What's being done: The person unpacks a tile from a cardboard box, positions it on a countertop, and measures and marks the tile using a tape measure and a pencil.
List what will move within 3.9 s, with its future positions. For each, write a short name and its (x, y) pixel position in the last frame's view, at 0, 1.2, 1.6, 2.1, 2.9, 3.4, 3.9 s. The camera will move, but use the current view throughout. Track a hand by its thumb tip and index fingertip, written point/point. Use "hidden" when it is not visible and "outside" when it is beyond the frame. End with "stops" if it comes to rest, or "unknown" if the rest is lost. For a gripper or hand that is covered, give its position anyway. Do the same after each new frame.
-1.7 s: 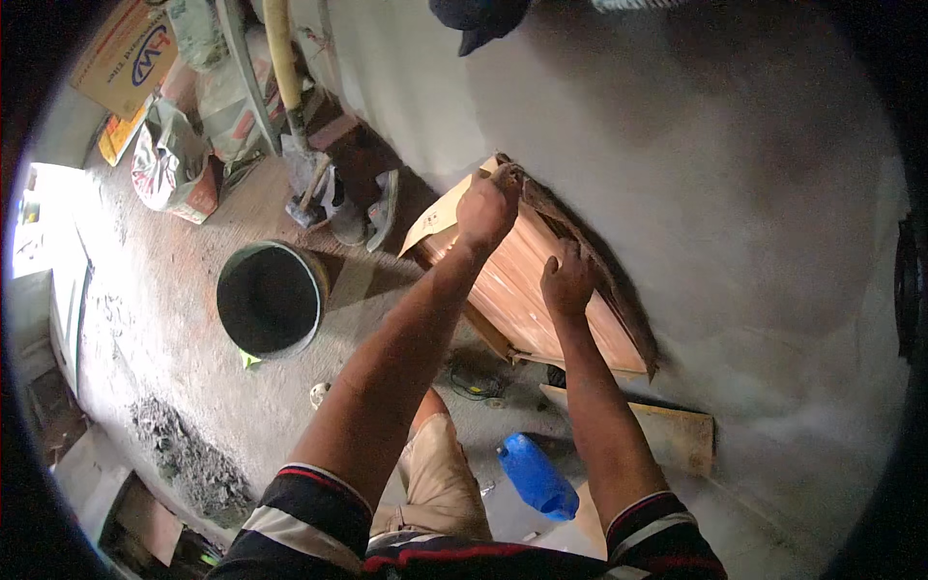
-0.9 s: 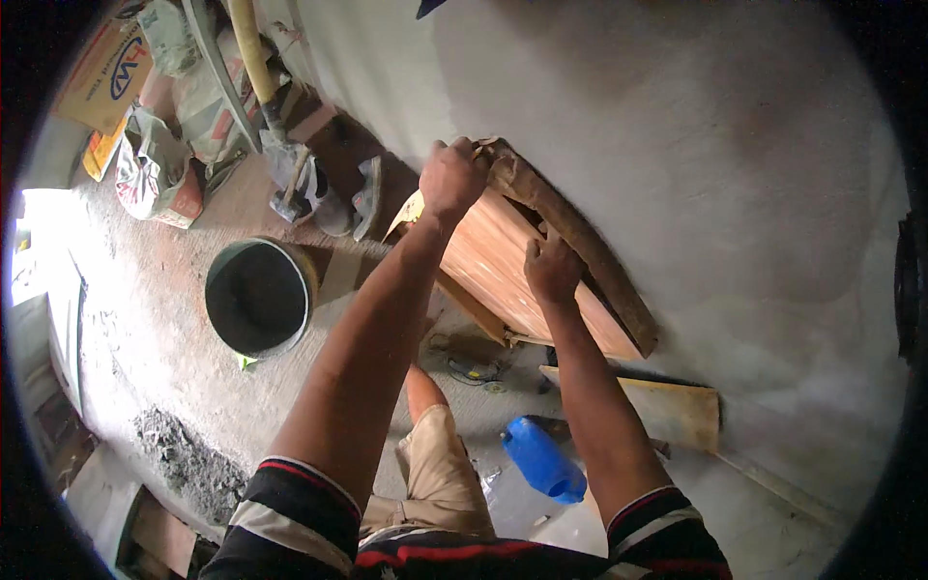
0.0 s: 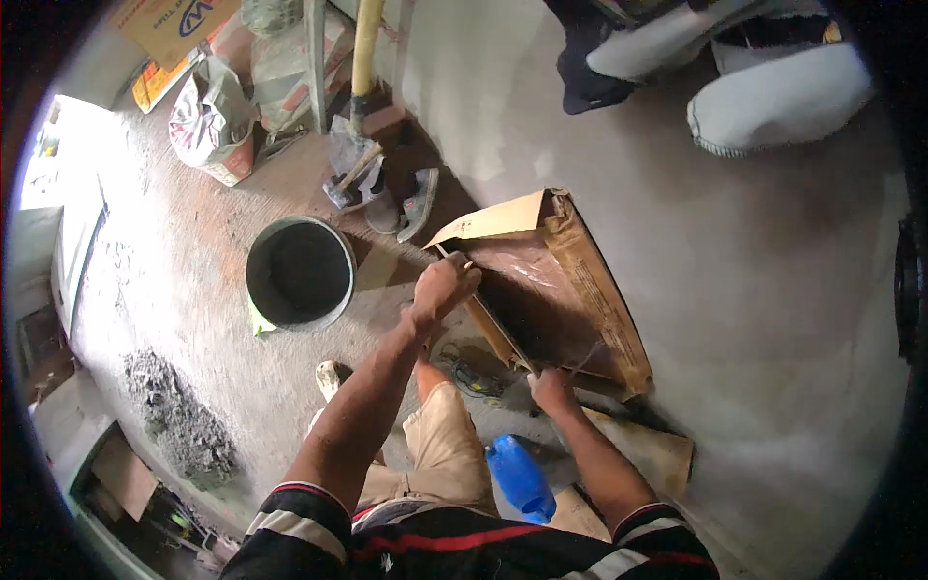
wood-grain tile: (486, 312) (562, 414) (415, 444) (128, 538) hidden hidden hidden
yellow pencil: (467, 265) (430, 386) (339, 411) (270, 502) (220, 573) outside outside
left hand: (475, 273)/(464, 268) (402, 342)/(426, 343) (295, 376)/(326, 368) (199, 514)/(202, 483) outside/(209, 567) outside outside
right hand: (527, 379)/(538, 376) outside outside unknown

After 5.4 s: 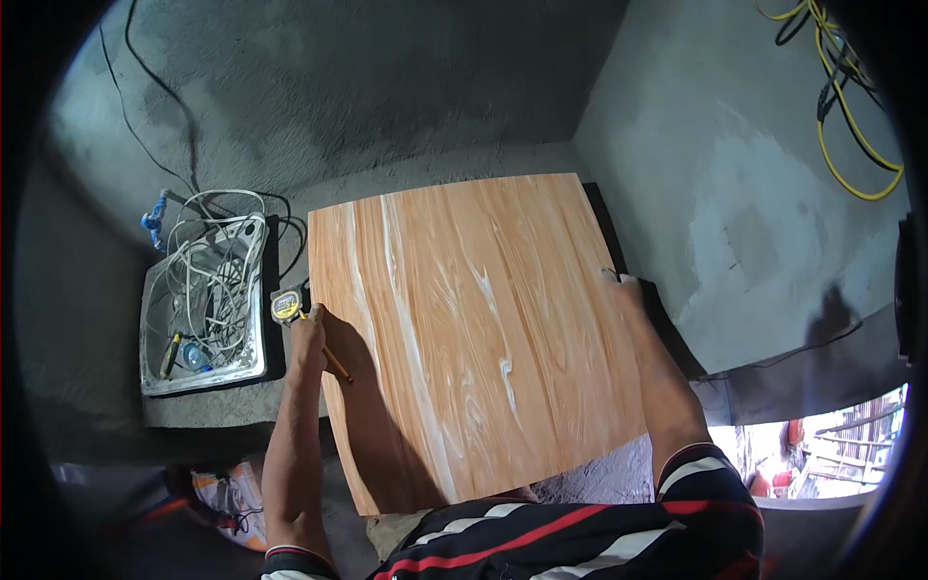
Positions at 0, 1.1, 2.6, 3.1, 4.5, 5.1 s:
wood-grain tile: (471, 333) (480, 360) (488, 357) (501, 352) (509, 343) (506, 329)
yellow pencil: (332, 360) (349, 390) (353, 393) (350, 392) hidden (381, 431)
left hand: (316, 301)/(320, 317) (337, 329)/(336, 329) (350, 326)/(345, 325) (352, 326)/(347, 330) (382, 435)/(365, 444) (399, 422)/(391, 432)
right hand: (604, 271)/(613, 282) (592, 293)/(610, 295) (684, 338)/(682, 344) (596, 443)/(571, 446) (598, 425)/(581, 428) (612, 398)/(594, 402)

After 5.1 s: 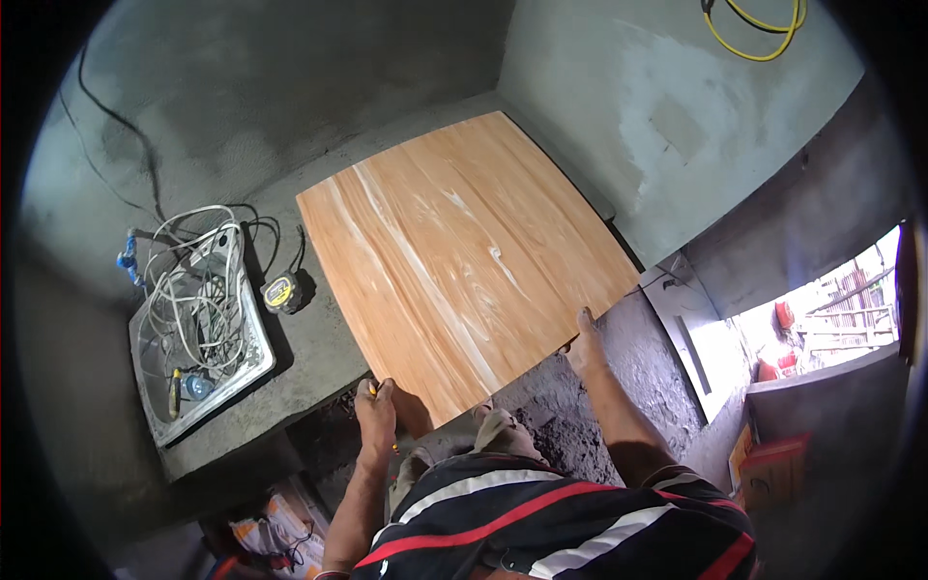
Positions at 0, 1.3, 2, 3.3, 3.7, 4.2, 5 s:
wood-grain tile: (464, 261) (470, 252) (462, 252) (449, 235) (447, 233) (431, 220) (439, 209)
yellow pencil: (376, 393) (392, 422) (330, 461) (573, 342) (559, 413) (546, 388) (558, 321)
left hand: (389, 379)/(384, 391) (394, 374)/(399, 383) (346, 425)/(350, 429) (409, 365)/(396, 306) (393, 384)/(394, 334) (394, 376)/(390, 321) (377, 375)/(369, 378)
right hand: (585, 308)/(569, 310) (603, 289)/(585, 291) (586, 309)/(557, 317) (539, 348)/(538, 347) (555, 400)/(553, 405) (534, 377)/(536, 383) (575, 289)/(565, 299)

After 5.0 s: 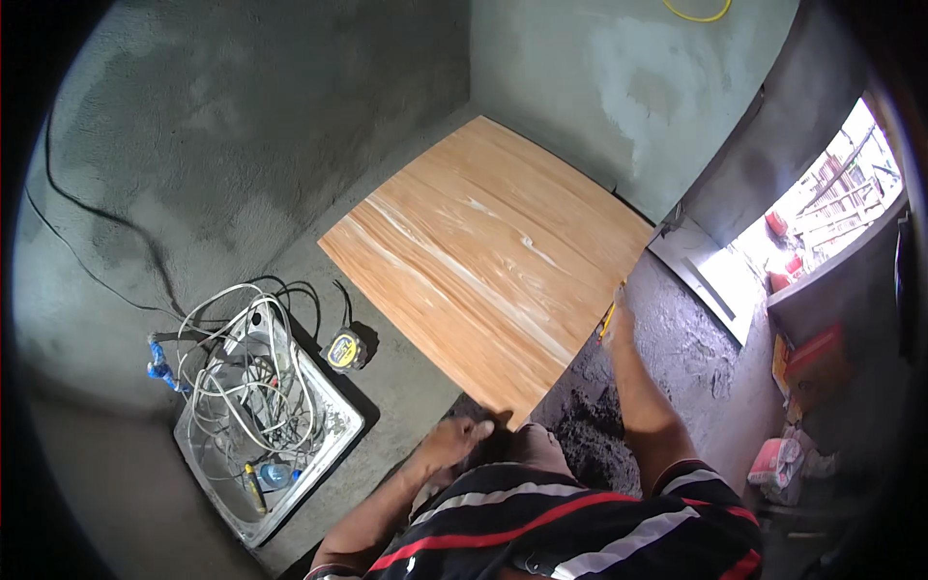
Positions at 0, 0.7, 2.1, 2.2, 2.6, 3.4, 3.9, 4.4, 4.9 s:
wood-grain tile: (490, 258) (497, 245) (489, 241) (490, 242) (498, 233) (498, 230) (502, 230) (499, 230) (479, 237)
yellow pencil: (609, 318) (627, 274) (623, 252) (624, 251) (616, 254) (620, 243) (634, 256) (651, 307) (621, 346)
left hand: (488, 421)/(475, 424) (512, 397)/(518, 405) (498, 376)/(507, 384) (499, 376)/(509, 386) (484, 377)/(494, 384) (489, 364)/(499, 371) (495, 385)/(503, 396) (488, 306)/(459, 280) (465, 360)/(445, 329)
right hand: (617, 287)/(609, 296) (615, 265)/(608, 267) (612, 244)/(606, 245) (615, 245)/(607, 248) (607, 246)/(599, 251) (608, 236)/(602, 237) (629, 243)/(618, 258) (652, 301)/(645, 314) (630, 399)/(639, 408)

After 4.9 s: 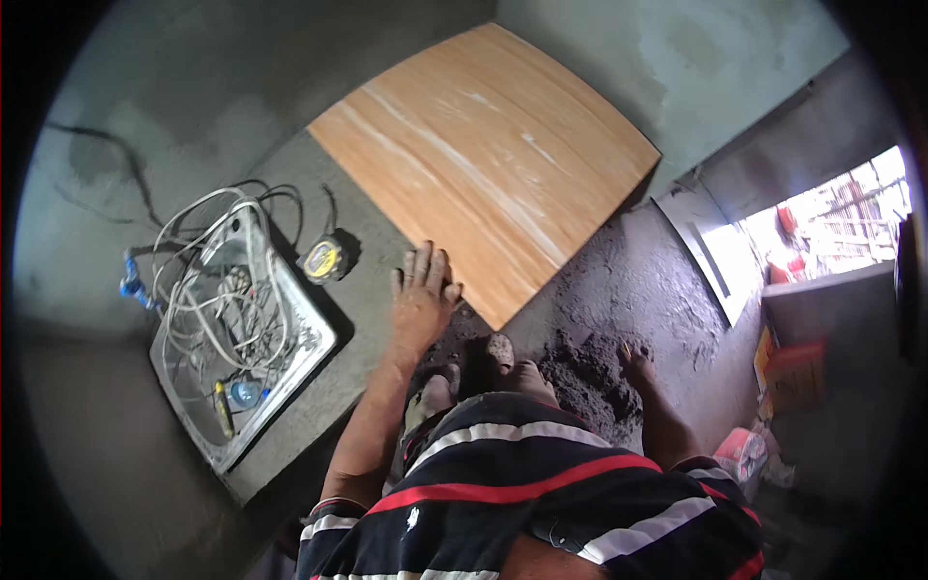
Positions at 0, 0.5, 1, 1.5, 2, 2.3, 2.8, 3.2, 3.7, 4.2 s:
wood-grain tile: (486, 162) (486, 162) (486, 162) (486, 162) (486, 162) (486, 162) (486, 162) (486, 162) (486, 162) (503, 142)
yellow pencil: (621, 296) (579, 329) (581, 349) (583, 366) (582, 379) (573, 366) (577, 376) (580, 380) (585, 380) (605, 376)
left hand: (458, 285)/(440, 248) (460, 316)/(438, 261) (456, 315)/(436, 261) (449, 319)/(435, 269) (425, 340)/(417, 296) (427, 339)/(420, 291) (424, 338)/(416, 290) (428, 338)/(420, 292) (472, 291)/(445, 244) (494, 182)/(456, 150)
right hand: (620, 352)/(627, 364) (584, 330)/(583, 345) (599, 387)/(600, 382) (587, 388)/(586, 383) (582, 394)/(584, 390) (575, 390)/(576, 378) (575, 392)/(578, 391) (579, 393)/(580, 394) (583, 392)/(586, 393) (607, 381)/(606, 389)

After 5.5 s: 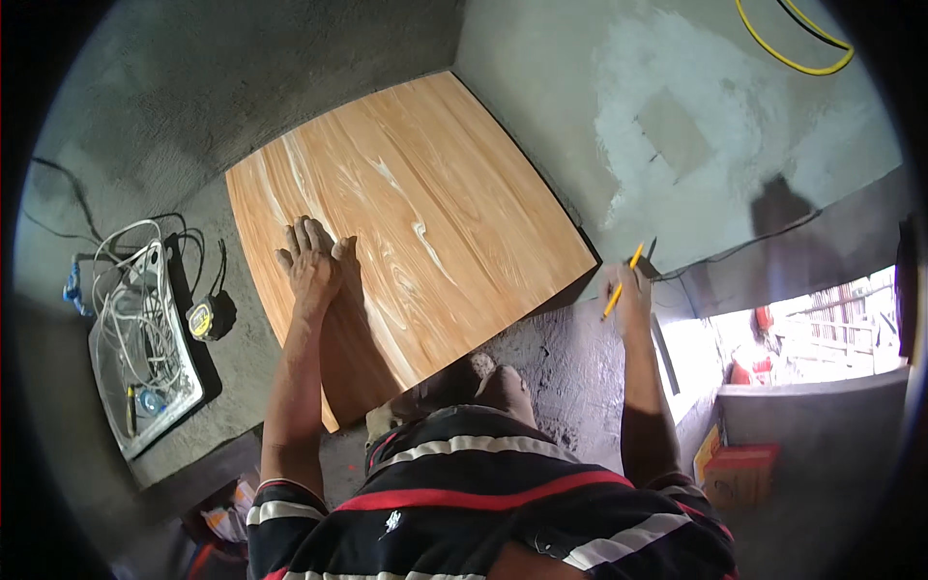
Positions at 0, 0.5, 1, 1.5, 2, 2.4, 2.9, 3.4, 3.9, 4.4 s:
wood-grain tile: (403, 235) (402, 239) (392, 244) (384, 242) (383, 243) (377, 249) (384, 253) (384, 251) (391, 244) (402, 253)
yellow pencil: (622, 281) (543, 186) (511, 193) (509, 194) (509, 196) (503, 199) (558, 212) (581, 270) (587, 254) hidden
left hand: (345, 240)/(309, 220) (399, 352)/(350, 342) (327, 420)/(322, 414) (315, 402)/(318, 398) (313, 394)/(318, 394) (312, 396)/(318, 398) (316, 415)/(311, 421) (268, 299)/(272, 305) (263, 277)/(271, 291) (251, 280)/(258, 296)
right hand: (618, 264)/(609, 281) (534, 188)/(535, 171) (501, 210)/(505, 180) (499, 209)/(504, 180) (499, 210)/(502, 183) (495, 213)/(499, 185) (544, 203)/(544, 204) (575, 268)/(588, 265) (575, 251)/(585, 261) (570, 251)/(575, 263)

